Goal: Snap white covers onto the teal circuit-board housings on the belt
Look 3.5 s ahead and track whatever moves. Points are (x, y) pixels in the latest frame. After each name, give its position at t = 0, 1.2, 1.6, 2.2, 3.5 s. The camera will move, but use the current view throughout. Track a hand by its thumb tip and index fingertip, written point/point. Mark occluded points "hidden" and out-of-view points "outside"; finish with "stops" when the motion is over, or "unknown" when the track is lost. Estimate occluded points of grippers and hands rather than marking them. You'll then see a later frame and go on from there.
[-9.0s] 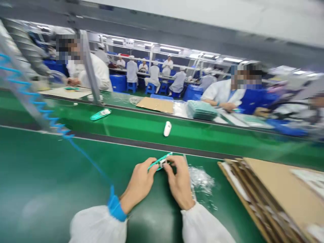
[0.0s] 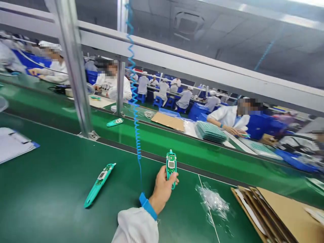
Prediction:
teal circuit-board housing: (172, 169) hidden hidden (187, 178) (186, 179)

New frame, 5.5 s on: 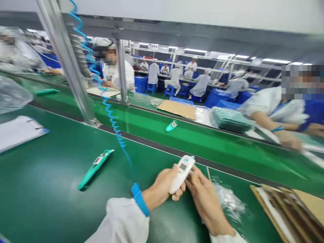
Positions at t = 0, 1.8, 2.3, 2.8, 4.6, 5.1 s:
teal circuit-board housing: (183, 175) hidden hidden (271, 156) stops
teal circuit-board housing: (172, 126) hidden hidden (168, 154) (177, 158) (174, 158)
white cover with display window: (182, 173) hidden hidden (271, 154) stops

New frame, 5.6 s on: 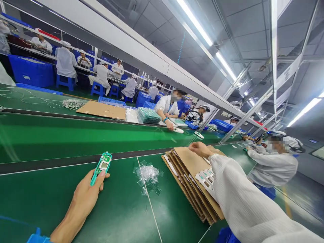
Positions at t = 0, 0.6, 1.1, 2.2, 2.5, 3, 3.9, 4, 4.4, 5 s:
teal circuit-board housing: (102, 169) (101, 168) (112, 164) (111, 177) (118, 175) (114, 183) (129, 138) (131, 137) (137, 137) (137, 137)
teal circuit-board housing: hidden hidden hidden hidden hidden hidden hidden hidden (83, 137) (96, 166)
white cover with display window: hidden hidden (194, 141) (112, 181) (117, 179) (113, 182) (129, 137) (131, 137) (137, 136) (137, 136)
left hand: (105, 170)/(105, 174) (107, 171)/(107, 172) (108, 171)/(109, 173) (117, 179)/(118, 169) (116, 182)/(117, 172) (121, 180)/(116, 190) (99, 180)/(102, 173) (100, 180)/(101, 173) (90, 179)/(95, 174) (97, 174)/(101, 175)

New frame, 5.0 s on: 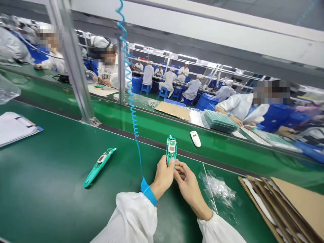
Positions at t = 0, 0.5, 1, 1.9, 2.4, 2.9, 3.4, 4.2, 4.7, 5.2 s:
teal circuit-board housing: (171, 151) (203, 164) (192, 154) (200, 161) (207, 162) (210, 163) (214, 167) (207, 163) (198, 165) (189, 167)
white cover with display window: hidden hidden hidden (273, 207) (190, 165) (190, 165) (189, 170) (193, 169) (189, 168) (185, 168)
left hand: (172, 158)/(174, 160) (179, 167)/(182, 171) (175, 157)/(173, 159) (189, 160)/(183, 159) (185, 165)/(183, 158) (188, 166)/(185, 158) (186, 172)/(186, 164) (189, 173)/(188, 166) unknown
right hand: (173, 168)/(172, 164) (193, 164)/(191, 163) (212, 177)/(210, 177) (269, 199)/(265, 204) (195, 163)/(189, 156) (193, 165)/(189, 156) (207, 162)/(195, 159) (203, 163)/(195, 160) unknown

